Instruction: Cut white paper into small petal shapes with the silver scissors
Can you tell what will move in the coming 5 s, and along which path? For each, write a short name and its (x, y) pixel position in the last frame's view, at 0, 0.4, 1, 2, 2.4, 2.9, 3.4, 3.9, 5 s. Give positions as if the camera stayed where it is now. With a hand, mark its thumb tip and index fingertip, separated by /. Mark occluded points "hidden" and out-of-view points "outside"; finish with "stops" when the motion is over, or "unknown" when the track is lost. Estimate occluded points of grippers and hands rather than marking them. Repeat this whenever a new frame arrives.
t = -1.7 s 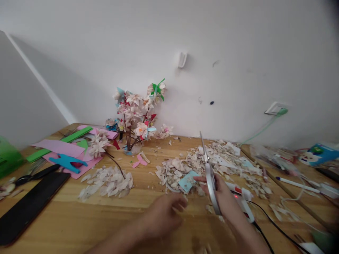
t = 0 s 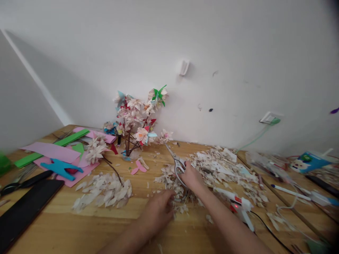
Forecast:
silver scissors: (177, 164) (182, 157) (172, 165) (161, 168) (180, 168) (186, 182) (183, 184) (188, 187) (193, 187)
small white paper piece: hidden hidden hidden hidden (171, 186) (173, 207) (176, 233) (174, 212) (177, 199)
left hand: (168, 211)/(177, 197) (161, 193)/(167, 182) (157, 185)/(161, 175) (156, 183)/(160, 174) (170, 190)/(168, 182) (170, 198)/(168, 184) (166, 224)/(174, 208) (172, 218)/(178, 204) (181, 200)/(170, 185)
right hand: (178, 172)/(183, 167) (181, 165)/(186, 162) (177, 173)/(178, 168) (169, 174)/(168, 166) (173, 182)/(178, 177) (175, 198)/(183, 188) (184, 200)/(187, 195) (181, 200)/(186, 195) (181, 203)/(188, 199)

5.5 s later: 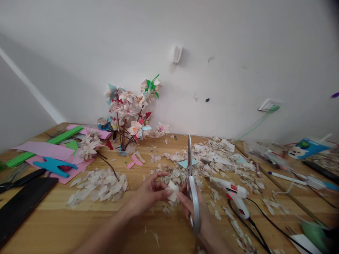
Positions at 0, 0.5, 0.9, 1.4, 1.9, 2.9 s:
silver scissors: (191, 180) (190, 182) (194, 182) (199, 185) (193, 178) (155, 220)
small white paper piece: (173, 191) (177, 207) (177, 205) (177, 205) (176, 204) (127, 249)
left hand: (174, 191)/(170, 176) (179, 208)/(175, 182) (179, 207)/(175, 183) (178, 206)/(175, 184) (176, 198)/(174, 182) (124, 250)/(122, 217)
right hand: (177, 191)/(182, 189) (176, 190)/(180, 192) (177, 189)/(181, 190) (179, 188)/(182, 191) (176, 183)/(181, 186) (134, 243)/(149, 227)

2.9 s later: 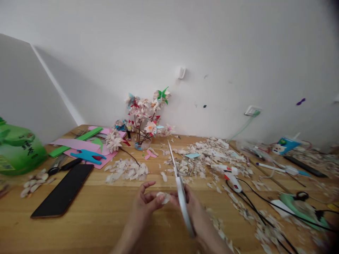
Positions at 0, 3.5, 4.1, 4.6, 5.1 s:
silver scissors: (179, 182) hidden (184, 199) (182, 201) hidden
small white paper piece: (163, 198) (167, 208) (170, 224) (168, 225) (171, 222)
left hand: (165, 193)/(154, 184) (166, 207)/(155, 188) (172, 223)/(166, 198) (169, 214)/(164, 198) (172, 213)/(164, 196)

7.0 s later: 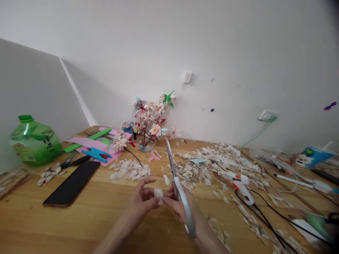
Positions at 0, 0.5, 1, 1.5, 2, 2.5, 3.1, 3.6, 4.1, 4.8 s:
silver scissors: (176, 181) (173, 171) (170, 172) (168, 174) (167, 176) (168, 174) (168, 176) (167, 176) (175, 172) (176, 174)
small white paper piece: (158, 195) (159, 183) (159, 186) (159, 184) (159, 186) (161, 186) (161, 187) (160, 185) (161, 180) (162, 186)
left hand: (162, 196)/(155, 181) (160, 182)/(156, 173) (160, 184)/(155, 176) (161, 181)/(154, 173) (161, 182)/(156, 173) (160, 182)/(153, 176) (159, 184)/(153, 174) (159, 182)/(151, 174) (155, 178)/(153, 178) (161, 187)/(157, 173)
right hand: (162, 197)/(169, 192) (162, 185)/(168, 179) (163, 187)/(167, 181) (164, 183)/(168, 180) (164, 185)/(168, 181) (166, 186)/(168, 179) (168, 188)/(170, 181) (166, 186)/(169, 181) (165, 181)/(173, 176) (164, 183)/(169, 181)

